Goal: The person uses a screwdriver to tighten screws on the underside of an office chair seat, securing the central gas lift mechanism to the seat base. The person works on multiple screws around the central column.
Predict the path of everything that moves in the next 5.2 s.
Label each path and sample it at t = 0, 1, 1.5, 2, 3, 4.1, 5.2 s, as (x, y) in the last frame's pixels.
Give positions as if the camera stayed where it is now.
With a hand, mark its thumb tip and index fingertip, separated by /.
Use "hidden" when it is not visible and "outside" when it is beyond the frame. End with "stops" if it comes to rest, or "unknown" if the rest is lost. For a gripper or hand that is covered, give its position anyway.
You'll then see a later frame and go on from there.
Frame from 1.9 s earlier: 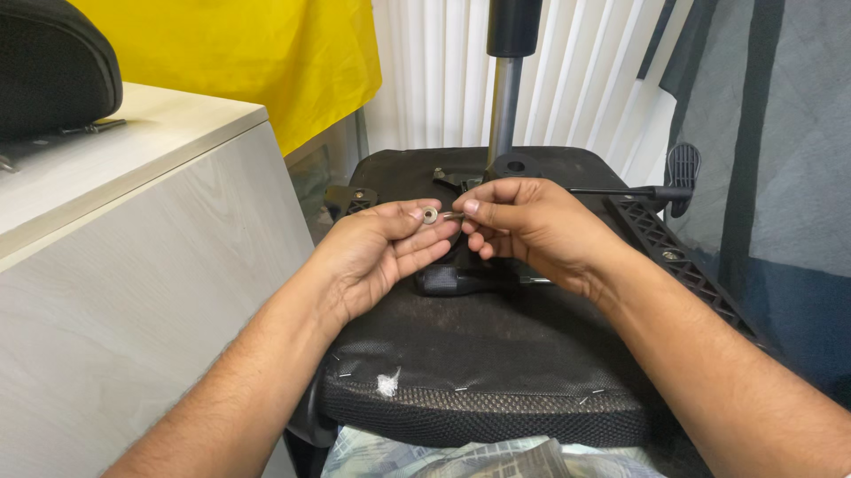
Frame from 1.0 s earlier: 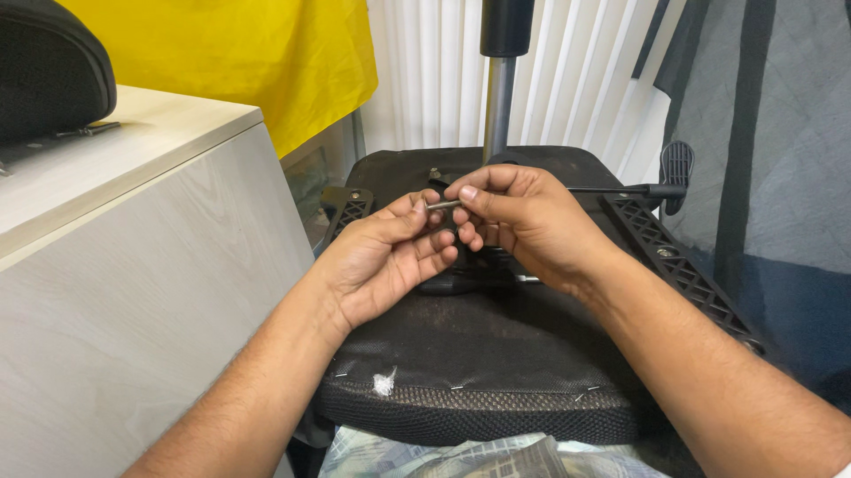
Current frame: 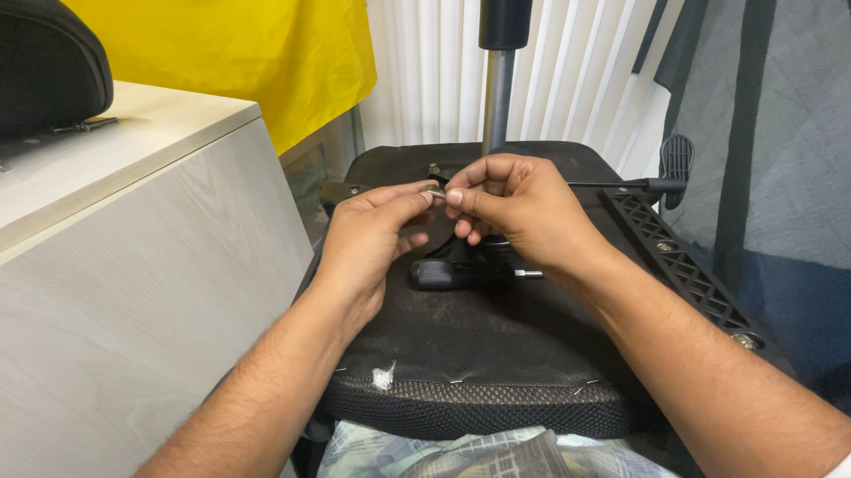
black-handled screwdriver: (495, 275) (495, 275) (511, 276) (517, 289) (516, 289) (640, 234) (662, 143)
metal screw: (440, 195) (545, 209) (587, 214) (572, 262) (568, 259) hidden (565, 256)
small metal washer: (433, 195) (544, 206) (592, 210) (575, 257) (569, 258) hidden hidden
left hand: (420, 196)/(435, 188) (474, 199)/(496, 167) (512, 276)/(515, 244) (518, 311)/(527, 287) (517, 310)/(528, 285) (612, 195)/(609, 203) (568, 251)/(566, 249)
right hand: (455, 192)/(447, 197) (489, 182)/(475, 179) (599, 205)/(599, 212) (580, 242)/(578, 254) (579, 230)/(583, 255) (607, 277)/(622, 204) (727, 64)/(694, 58)

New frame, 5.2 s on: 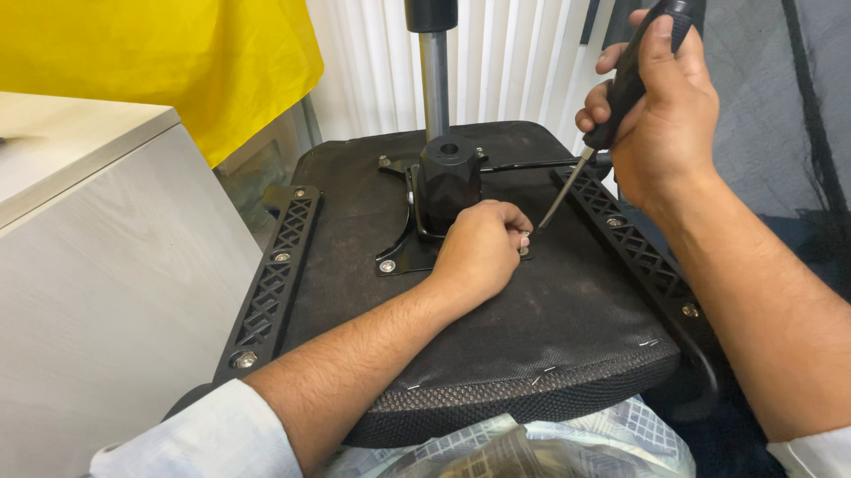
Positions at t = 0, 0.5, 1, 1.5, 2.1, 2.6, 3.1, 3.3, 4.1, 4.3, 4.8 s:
black-handled screwdriver: (608, 119) (586, 112) (571, 115) (561, 113) (555, 116) (552, 115) (551, 118) (549, 122) (555, 118) (551, 120) (546, 122)
right hand: (670, 31)/(639, 26) (633, 18)/(608, 9) (588, 26)/outside (604, 16)/outside (593, 19)/outside (564, 39)/outside (568, 40)/outside (548, 59)/(549, 15) (563, 19)/outside (538, 43)/(541, 15) (549, 40)/(536, 1)

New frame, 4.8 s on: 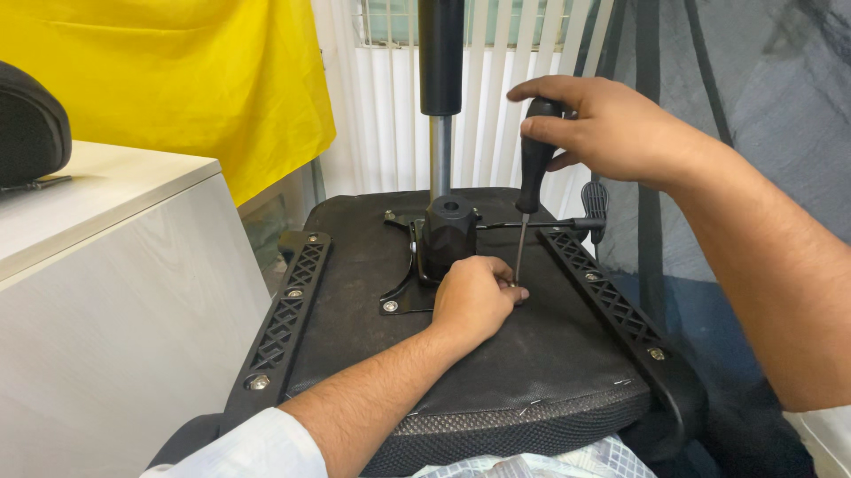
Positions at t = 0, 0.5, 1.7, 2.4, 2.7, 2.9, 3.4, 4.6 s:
right hand: (530, 127)/(520, 97) (530, 119)/(522, 94) (546, 128)/(579, 108) (543, 119)/(540, 104) (527, 130)/(545, 127) (538, 115)/(546, 103) (533, 123)/(573, 121) (533, 124)/(559, 126)

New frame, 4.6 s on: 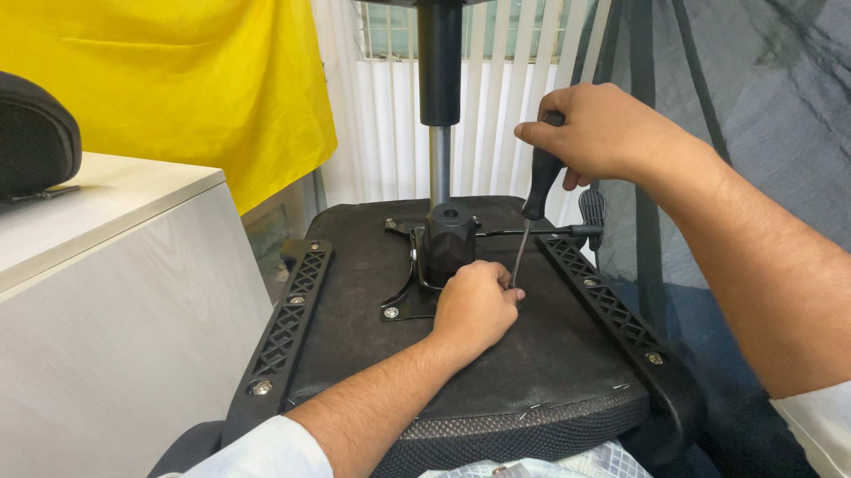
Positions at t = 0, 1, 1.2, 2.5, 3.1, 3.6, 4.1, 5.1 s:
right hand: (532, 135)/(557, 137) (529, 139)/(553, 135) (536, 124)/(538, 124) (524, 131)/(527, 112) (530, 146)/(536, 129) (526, 143)/(524, 108) (539, 138)/(528, 117) (542, 137)/(553, 130)

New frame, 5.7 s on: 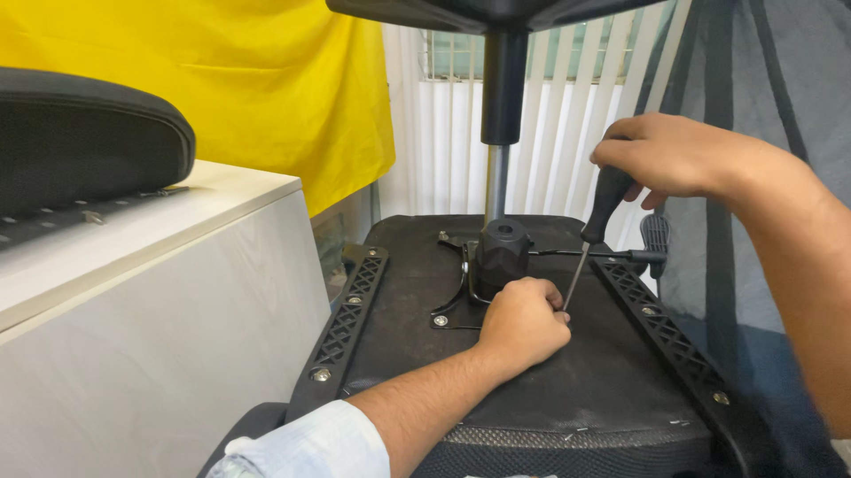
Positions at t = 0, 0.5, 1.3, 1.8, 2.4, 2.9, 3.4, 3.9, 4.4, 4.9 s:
right hand: (595, 151)/(601, 153) (573, 163)/(593, 168) (573, 164)/(572, 164) (590, 162)/(579, 141) (592, 156)/(592, 150) (586, 164)/(600, 147) (589, 162)/(606, 158) (596, 162)/(614, 165) (586, 166)/(605, 166) (580, 159)/(575, 140)

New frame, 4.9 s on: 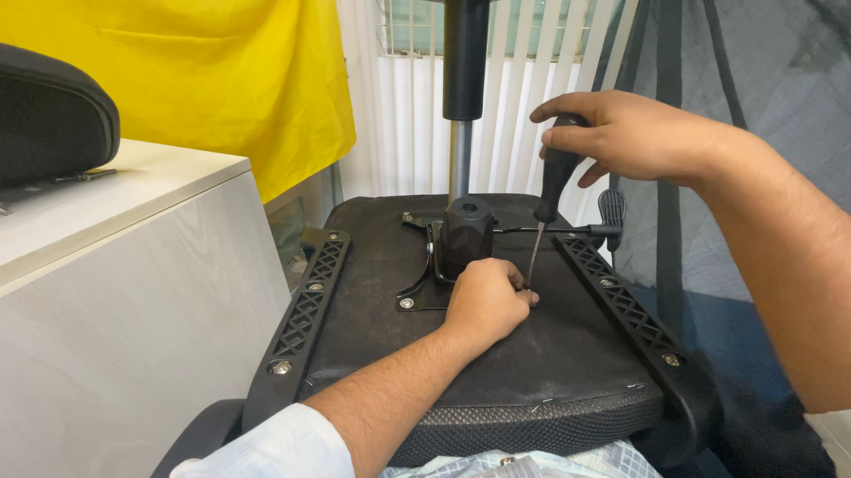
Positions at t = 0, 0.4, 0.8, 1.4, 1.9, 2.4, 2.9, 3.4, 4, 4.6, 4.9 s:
left hand: (535, 298)/(521, 294) (529, 293)/(520, 290) (535, 293)/(522, 290) (530, 291)/(528, 288) (539, 294)/(523, 289) (536, 295)/(522, 293) (520, 296)/(523, 284) (518, 295)/(524, 287) (532, 292)/(524, 290) stops
right hand: (545, 135)/(540, 117) (559, 127)/(571, 134) (554, 128)/(583, 133) (546, 136)/(579, 142) (542, 141)/(558, 136) (543, 139)/(554, 114) (558, 128)/(540, 105) (561, 135)/(545, 119) (558, 128)/(550, 105) (546, 137)/(544, 113) (555, 138)/(571, 139)

